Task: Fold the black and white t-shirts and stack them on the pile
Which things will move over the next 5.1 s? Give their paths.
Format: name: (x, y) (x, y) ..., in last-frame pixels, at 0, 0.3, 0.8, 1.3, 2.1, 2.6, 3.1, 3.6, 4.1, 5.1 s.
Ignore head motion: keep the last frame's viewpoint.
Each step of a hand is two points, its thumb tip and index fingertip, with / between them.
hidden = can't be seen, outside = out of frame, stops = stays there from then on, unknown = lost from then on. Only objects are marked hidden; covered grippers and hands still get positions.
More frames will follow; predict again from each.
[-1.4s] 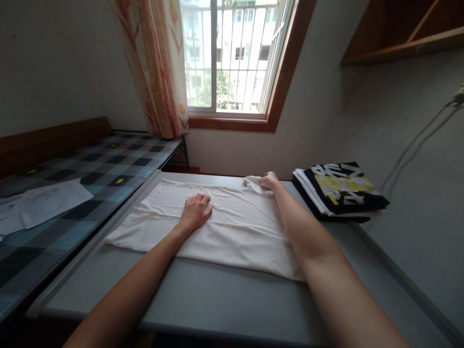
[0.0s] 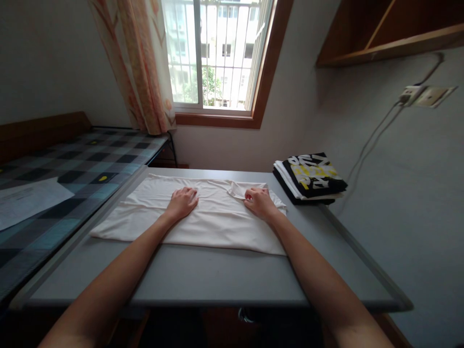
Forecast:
left hand: (197, 198)/(197, 193) (196, 197)/(197, 194) (200, 203)/(202, 195) (200, 203)/(201, 195) (200, 203)/(201, 195) (197, 200)/(195, 191) (181, 187)/(179, 184) (161, 180)/(168, 177) (155, 177)/(155, 181) (121, 215)/(123, 215)
right hand: (247, 200)/(246, 200) (241, 197)/(246, 202) (243, 198)/(245, 190) unknown

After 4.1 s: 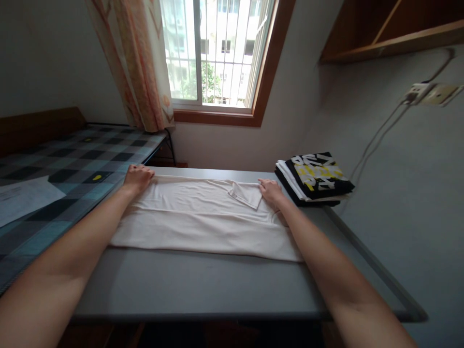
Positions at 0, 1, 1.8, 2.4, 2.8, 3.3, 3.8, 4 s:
white t-shirt: (207, 214) (205, 224) (203, 224) (202, 224) (197, 223) (201, 222) (203, 217) (205, 213)
left hand: (152, 177)/(152, 180) (115, 218)/(117, 218) (112, 218)/(112, 218) (120, 222)/(123, 216) (170, 210)/(177, 203) (184, 215)/(183, 201) (186, 210)/(184, 197) (187, 206)/(186, 194)
right hand: (260, 185)/(257, 181) (278, 217)/(272, 217) (288, 222)/(282, 222) (278, 222)/(271, 220) (217, 214)/(219, 200) (239, 220)/(239, 206) (259, 211)/(257, 201) (258, 207)/(257, 197)

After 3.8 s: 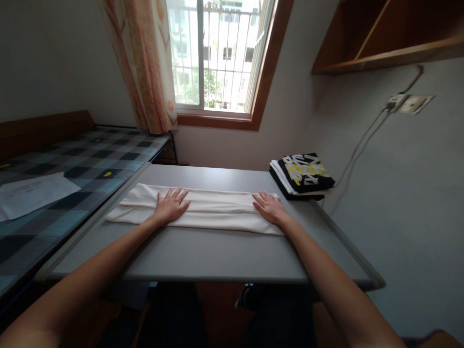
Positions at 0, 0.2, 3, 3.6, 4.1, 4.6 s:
white t-shirt: (204, 208) (206, 204) (210, 205) (223, 206) stops
left hand: (189, 201)/(188, 191) (190, 198)/(189, 188) (153, 192)/(152, 187) (201, 199)/(203, 198) (202, 208)/(207, 200) (199, 207)/(204, 202)

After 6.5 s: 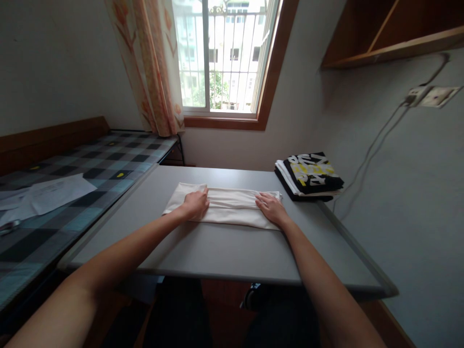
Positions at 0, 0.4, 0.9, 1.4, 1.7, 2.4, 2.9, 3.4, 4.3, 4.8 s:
left hand: (207, 200)/(207, 190) (204, 201)/(207, 195) (207, 200)/(210, 201) (214, 201)/(211, 200) (216, 200)/(214, 191) (211, 205)/(212, 194) stops
right hand: (257, 201)/(255, 197) (256, 201)/(254, 197) (256, 202)/(255, 197) (256, 202)/(254, 197) (256, 202)/(254, 197) (274, 196)/(279, 195) (270, 194)/(274, 189) (269, 199)/(271, 198) (272, 206)/(273, 207) (263, 204)/(267, 198)

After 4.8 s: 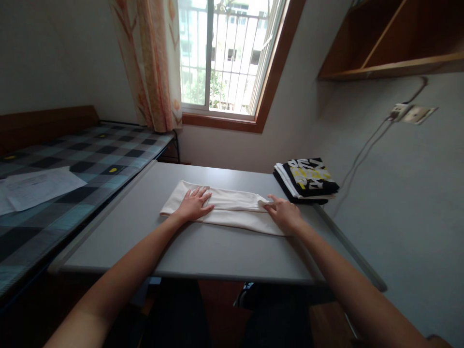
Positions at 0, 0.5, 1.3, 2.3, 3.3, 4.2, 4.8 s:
white t-shirt: (226, 208) (227, 207) (226, 208) (210, 204) (212, 204) (209, 205) (219, 206)
left hand: (213, 207)/(212, 195) (214, 208)/(215, 196) (219, 219)/(223, 207) (216, 209)/(216, 197) (216, 212)/(216, 198) (184, 196)/(176, 197) (222, 181)/(218, 178)
right hand: (265, 206)/(269, 199) (266, 201)/(268, 203) (266, 200)/(266, 200) (235, 217)/(234, 205) (219, 203)/(225, 194) (228, 205)/(228, 198) (232, 202)/(230, 198)

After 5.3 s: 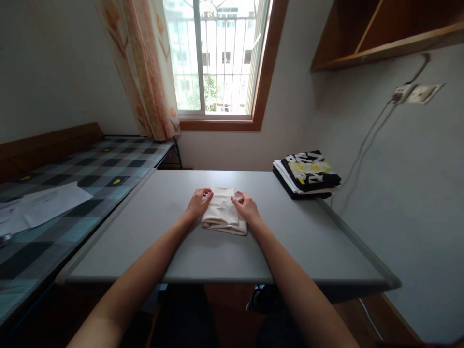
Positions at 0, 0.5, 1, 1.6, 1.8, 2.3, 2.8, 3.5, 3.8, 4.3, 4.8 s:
white t-shirt: (223, 210) (228, 211) (230, 211) (239, 203) (242, 203) (243, 202) (246, 204) (315, 121) (310, 163) stops
left hand: (213, 192)/(213, 192) (219, 199)/(222, 194) (231, 225)/(233, 201) (224, 214)/(232, 210) (231, 220)/(235, 213) (230, 221)/(235, 219) (230, 219)/(234, 219) (230, 220)/(234, 218) (230, 220)/(233, 219) (224, 210)/(222, 196) (225, 215)/(221, 199)
right hand: (232, 197)/(236, 192) (240, 200)/(237, 195) (231, 200)/(230, 193) (254, 197)/(260, 200) (257, 199)/(266, 202) (257, 197)/(259, 197) (257, 203)/(252, 192) (322, 134)/(327, 123) (311, 174)/(319, 164) (258, 194)/(258, 188) (242, 208)/(245, 197)

